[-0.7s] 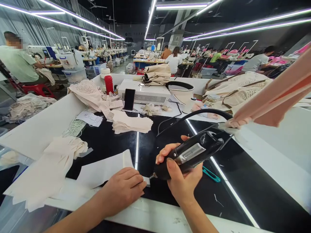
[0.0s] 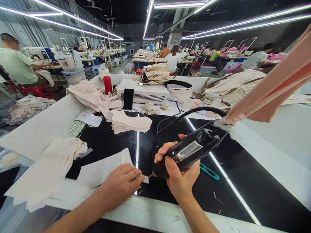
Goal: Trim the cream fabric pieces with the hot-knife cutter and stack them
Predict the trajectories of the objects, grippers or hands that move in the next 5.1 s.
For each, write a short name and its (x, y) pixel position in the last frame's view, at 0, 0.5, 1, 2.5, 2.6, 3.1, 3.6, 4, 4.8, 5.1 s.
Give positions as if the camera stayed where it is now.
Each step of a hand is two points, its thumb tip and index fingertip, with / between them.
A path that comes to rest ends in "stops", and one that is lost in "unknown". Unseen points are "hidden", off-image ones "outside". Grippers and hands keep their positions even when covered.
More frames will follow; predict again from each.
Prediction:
black hot-knife cutter: (187, 152) (189, 151) (186, 152) (192, 160) (192, 159) (192, 159) (193, 159) (192, 155) (181, 151) (185, 153)
left hand: (141, 181)/(145, 178) (141, 181)/(144, 178) (141, 182)/(144, 178) (138, 182)/(141, 176) (139, 182)/(141, 178) (135, 181)/(140, 181) stops
right hand: (164, 153)/(180, 137) (165, 152)/(182, 136) (165, 153)/(180, 137) (167, 160)/(180, 144) (167, 160)/(180, 144) (169, 162)/(181, 142) (169, 162)/(180, 142) (167, 157)/(180, 139) (157, 151)/(172, 136) (161, 152)/(176, 139)

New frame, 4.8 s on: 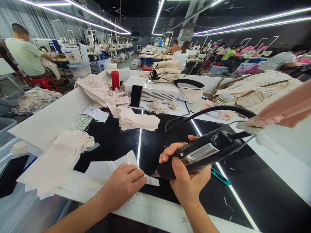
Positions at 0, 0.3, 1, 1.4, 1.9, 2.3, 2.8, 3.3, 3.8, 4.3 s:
black hot-knife cutter: (200, 154) (204, 157) (202, 164) (212, 167) (211, 161) (216, 153) (206, 156) (195, 154) (201, 153) (195, 153)
cream fabric piece: (117, 169) (116, 169) (116, 169) (116, 168) (123, 168) (132, 179) (129, 192) stops
left hand: (142, 180)/(146, 179) (142, 179)/(146, 179) (143, 180)/(146, 179) (141, 179)/(146, 179) (134, 174)/(138, 172) (136, 180)/(140, 186) (148, 185)/(156, 177) (146, 186)/(149, 177) stops
right hand: (172, 152)/(189, 138) (177, 154)/(193, 141) (173, 161)/(188, 146) (183, 166)/(200, 147) (184, 160)/(203, 145) (186, 150)/(206, 137) (180, 153)/(199, 143) (171, 153)/(186, 146) (174, 151)/(191, 142) (173, 151)/(191, 140)

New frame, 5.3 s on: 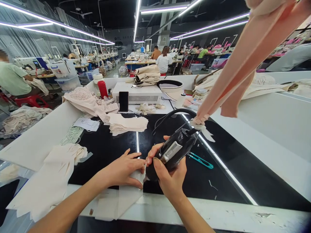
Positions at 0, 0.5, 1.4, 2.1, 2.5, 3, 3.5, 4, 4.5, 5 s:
black hot-knife cutter: (172, 153) (180, 151) (180, 149) (188, 155) (190, 155) (166, 131) (159, 129) (160, 130) (161, 134) (169, 136)
cream fabric piece: (124, 195) (127, 185) (125, 181) (127, 181) (127, 182) (128, 184) (126, 184) stops
left hand: (141, 191)/(149, 171) (131, 183)/(136, 183) (129, 168)/(136, 167) (134, 162)/(138, 162) (132, 163)/(136, 164) (133, 164)/(138, 165) (133, 164)/(138, 163) (132, 164)/(137, 165) (132, 165)/(136, 165) (138, 170)/(140, 171)
right hand: (152, 154)/(165, 139) (158, 153)/(172, 137) (162, 150)/(171, 137) (166, 154)/(177, 140) (167, 154)/(178, 140) (149, 133)/(161, 121) (144, 132)/(155, 120) (144, 133)/(155, 121) (145, 136)/(157, 125) (151, 138)/(163, 126)

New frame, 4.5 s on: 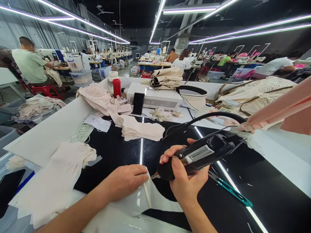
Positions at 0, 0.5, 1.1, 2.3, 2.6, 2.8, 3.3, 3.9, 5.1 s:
black hot-knife cutter: (196, 155) (206, 161) (198, 161) (225, 186) (221, 181) (207, 175) (205, 172) (196, 165) (194, 153)
cream fabric piece: (134, 202) (135, 204) (134, 204) (131, 191) (130, 192) (130, 192) (130, 192) (129, 191) (143, 201)
left hand: (144, 179)/(148, 180) (152, 187)/(152, 188) (150, 189)/(150, 191) (154, 199)/(157, 202) (150, 202)/(157, 204) (148, 201)/(157, 203) (144, 199)/(157, 201) (146, 200)/(158, 199) (147, 186)/(152, 189)
right hand: (171, 153)/(188, 142) (180, 158)/(199, 146) (173, 160)/(193, 147) (204, 186)/(229, 171) (198, 181)/(224, 167) (188, 176)/(213, 164) (185, 172)/(208, 159) (177, 167)/(198, 154) (188, 168)/(206, 153)

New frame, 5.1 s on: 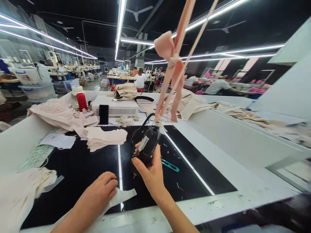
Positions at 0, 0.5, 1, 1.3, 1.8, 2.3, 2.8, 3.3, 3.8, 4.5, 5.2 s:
black hot-knife cutter: (147, 146) (152, 138) stops
cream fabric piece: (108, 199) (112, 197) (107, 184) (104, 162) (107, 132) (108, 134) stops
cream fabric piece: hidden hidden hidden hidden hidden hidden (14, 213) (7, 215) (72, 205) (93, 197) (100, 205)
left hand: (114, 186)/(119, 187) (113, 171)/(111, 172) unknown
right hand: (133, 156)/(144, 142) (120, 195)/(118, 185) (107, 187)/(101, 186) (114, 159)/(110, 159) (119, 126)/(120, 125) (122, 129)/(121, 126) (108, 151)/(107, 151) (96, 175)/(95, 178) (85, 180)/(75, 200) (94, 203)/(99, 210) (107, 199)/(109, 210)

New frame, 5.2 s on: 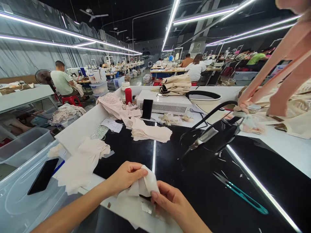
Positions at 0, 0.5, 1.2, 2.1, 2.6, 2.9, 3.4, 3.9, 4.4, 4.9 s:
black hot-knife cutter: (211, 142) (211, 142) (211, 142) (211, 142) (211, 142) (211, 142) (211, 142) (216, 136) (216, 169) (205, 171)
cream fabric piece: (141, 191) (139, 190) (145, 188) (141, 180) (139, 176) (139, 176) (139, 175) stops
left hand: (149, 170)/(142, 181) (151, 172)/(148, 181) (142, 189)/(153, 178) (112, 160)/(113, 159) (146, 190)/(150, 185) (145, 191)/(150, 186) (146, 193)/(152, 184) (144, 192)/(153, 185) (159, 200)/(156, 198) (158, 193)/(158, 198)
right hand: (150, 190)/(150, 200) (148, 181)/(145, 190) (155, 170)/(155, 178) (156, 166)/(163, 170) (160, 159)/(158, 156) (163, 158)/(159, 154) (226, 167)/(289, 155) (190, 144)/(202, 138) (184, 169)/(200, 151) (179, 170)/(192, 153)

